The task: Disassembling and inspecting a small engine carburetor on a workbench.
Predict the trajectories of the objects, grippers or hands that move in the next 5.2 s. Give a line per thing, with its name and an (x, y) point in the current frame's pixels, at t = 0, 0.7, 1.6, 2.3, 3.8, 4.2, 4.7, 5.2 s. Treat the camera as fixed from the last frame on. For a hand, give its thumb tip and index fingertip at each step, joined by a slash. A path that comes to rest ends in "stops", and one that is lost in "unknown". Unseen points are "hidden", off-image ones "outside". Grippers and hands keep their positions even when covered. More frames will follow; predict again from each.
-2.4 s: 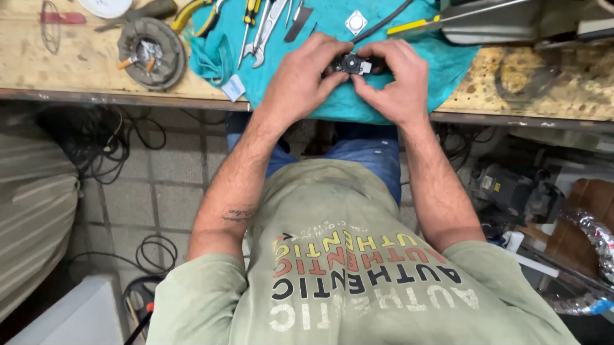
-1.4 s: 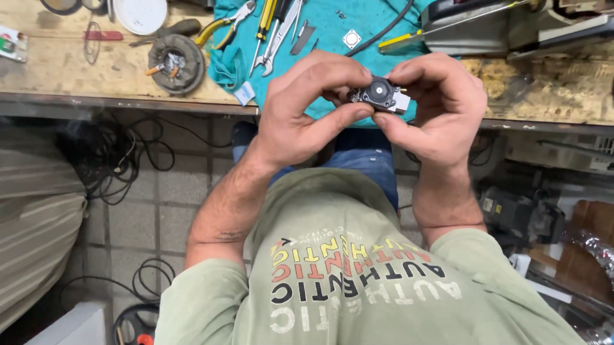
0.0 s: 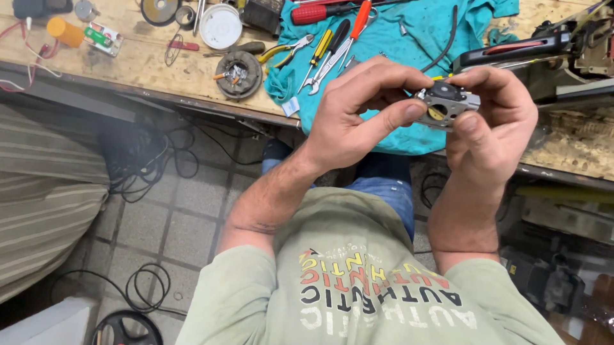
small metal carburetor body with black diaphragm: (446, 105) (460, 100) (468, 72) (468, 44) (453, 39) (444, 56) (446, 77) (445, 84)
left hand: (420, 112)/(424, 86) (435, 102)/(439, 79) (443, 77)/(453, 49) (439, 37)/(454, 12) (436, 60)/(438, 30) (429, 76)/(432, 44) (429, 97)/(433, 68) (429, 103)/(430, 74)
right hand: (465, 119)/(469, 79) (493, 108)/(481, 72) (497, 78)/(491, 45) (499, 49)/(498, 15) (459, 65)/(480, 21) (455, 83)/(479, 35) (448, 103)/(476, 60) (443, 113)/(475, 65)

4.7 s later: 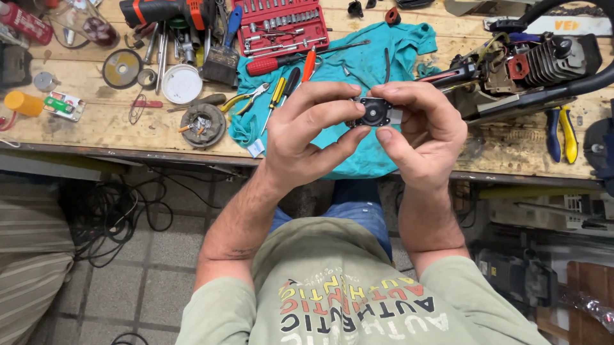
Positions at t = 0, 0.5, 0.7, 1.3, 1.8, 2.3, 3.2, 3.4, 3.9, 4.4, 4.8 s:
small metal carburetor body with black diaphragm: (374, 112) (374, 118) (375, 121) (375, 121) (372, 121) (373, 122) (371, 117) (371, 117) (371, 117) (389, 106) (379, 111)
left hand: (365, 130)/(360, 108) (366, 135)/(359, 113) (367, 136)/(360, 115) (365, 138)/(358, 117) (365, 137)/(358, 116) (366, 138)/(356, 110) (361, 131)/(353, 108) (360, 129)/(355, 107) (355, 127)/(353, 107) (367, 117)/(377, 99) (370, 128)/(373, 92)
right hand: (382, 132)/(395, 97) (379, 141)/(394, 101) (382, 142)/(395, 103) (390, 136)/(393, 104) (383, 137)/(391, 114) (385, 137)/(392, 110) (371, 138)/(388, 104) (371, 138)/(386, 102) (372, 138)/(386, 103) (389, 122)/(400, 90) (386, 128)/(395, 98)

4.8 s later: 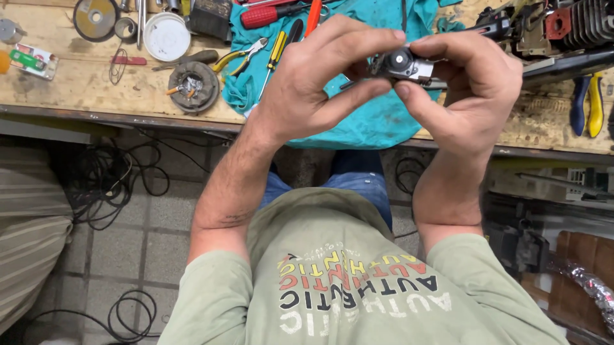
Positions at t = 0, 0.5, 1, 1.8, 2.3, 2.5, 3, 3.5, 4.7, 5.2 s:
small metal carburetor body with black diaphragm: (401, 65) (426, 70) (423, 76) (399, 124) (400, 141) (398, 142) (396, 136) (393, 135) (387, 131) (387, 127)
square metal carburetor cover plate: hidden (352, 70) (351, 73) (366, 72) (367, 87) (365, 85) (362, 76) (365, 80) (357, 81) (356, 83)
left hand: (388, 86)/(399, 38) (340, 63)/(354, 59) (338, 71)/(342, 62) (353, 86)/(382, 63) (350, 99)/(383, 77) (345, 96)/(383, 76) (341, 85)/(379, 71) (352, 94)/(383, 69) (342, 95)/(374, 70) (345, 99)/(372, 68)
right hand: (406, 87)/(422, 48) (429, 90)/(450, 57) (425, 94)/(446, 63) (404, 144)/(419, 111) (403, 160)/(417, 127) (401, 162)/(415, 129) (400, 157)/(415, 119) (399, 154)/(411, 119) (393, 151)/(408, 116) (390, 149)/(407, 110)

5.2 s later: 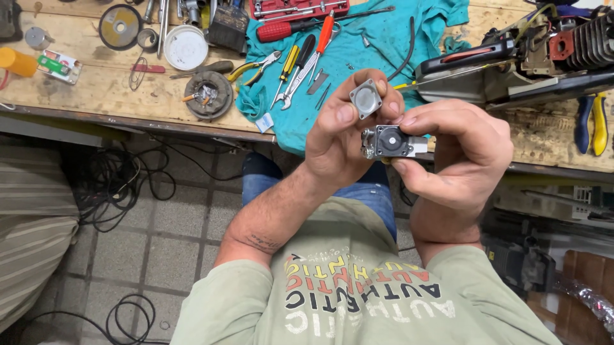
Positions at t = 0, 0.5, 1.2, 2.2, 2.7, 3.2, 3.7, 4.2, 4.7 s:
square metal carburetor cover plate: (365, 100) (365, 106) (362, 107) (367, 113) (367, 120) (363, 116) (355, 105) stops
left hand: (353, 114)/(380, 86) (353, 120)/(379, 92) (349, 122)/(375, 97) (359, 134)/(375, 96) (365, 141)/(370, 103) (357, 138)/(370, 104) (341, 119)/(369, 98) (346, 121)/(372, 97) (345, 123)/(369, 99)

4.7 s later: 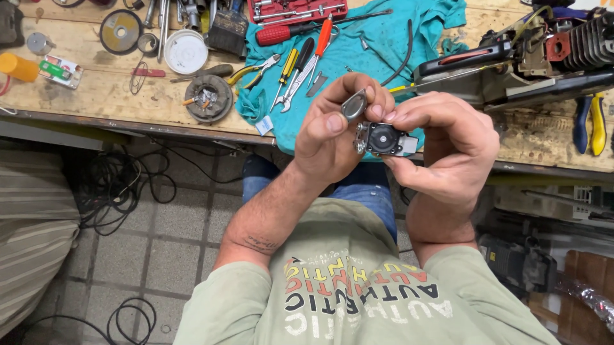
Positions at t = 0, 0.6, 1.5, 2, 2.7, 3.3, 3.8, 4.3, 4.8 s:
small metal carburetor body with black diaphragm: (385, 140) (388, 143) (377, 145) (379, 154) (375, 138) (372, 131) stops
square metal carburetor cover plate: (355, 104) (365, 120) (368, 134) (369, 148) (374, 130) (371, 121) (371, 121) (367, 127) (371, 130)
left hand: (343, 122)/(366, 98) (359, 144)/(368, 106) (373, 151)/(364, 120) (375, 166)/(368, 134) (379, 139)/(370, 115) (372, 125)/(368, 106) (374, 123)/(370, 106) (372, 131)/(369, 111) (370, 137)/(372, 116)
right hand: (385, 159)/(404, 126) (390, 162)/(407, 128) (370, 163)/(390, 130) (372, 174)/(400, 136) (372, 156)/(391, 128) (365, 145)/(386, 121) (367, 143)/(387, 121) (366, 142)/(384, 120) (365, 139)/(374, 120)

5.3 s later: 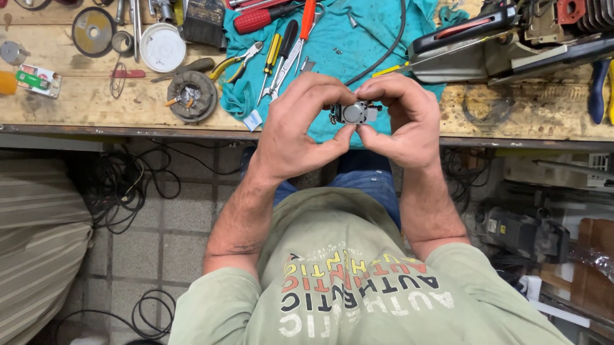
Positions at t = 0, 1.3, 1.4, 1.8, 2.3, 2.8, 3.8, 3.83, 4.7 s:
small metal carburetor body with black diaphragm: (354, 114) (355, 114) (355, 114) (357, 114) (357, 115) (355, 116) (359, 118) (360, 118) (372, 127)
square metal carburetor cover plate: (353, 113) (354, 115) (353, 114) (355, 115) (355, 116) (350, 117) (321, 105) (323, 107) (332, 122)
left hand: (352, 121)/(353, 99) (351, 124)/(352, 100) (352, 124)/(353, 101) (353, 125)/(354, 101) (354, 128)/(353, 104) (351, 131)/(347, 103) (320, 124)/(318, 93) (321, 125)/(319, 93) (333, 141)/(329, 104)
right hand: (350, 124)/(359, 96) (353, 125)/(364, 97) (352, 125)/(364, 97) (354, 126)/(367, 95) (352, 127)/(367, 99) (352, 127)/(367, 99) (356, 133)/(375, 100) (357, 133)/(377, 99) (367, 146)/(397, 112)

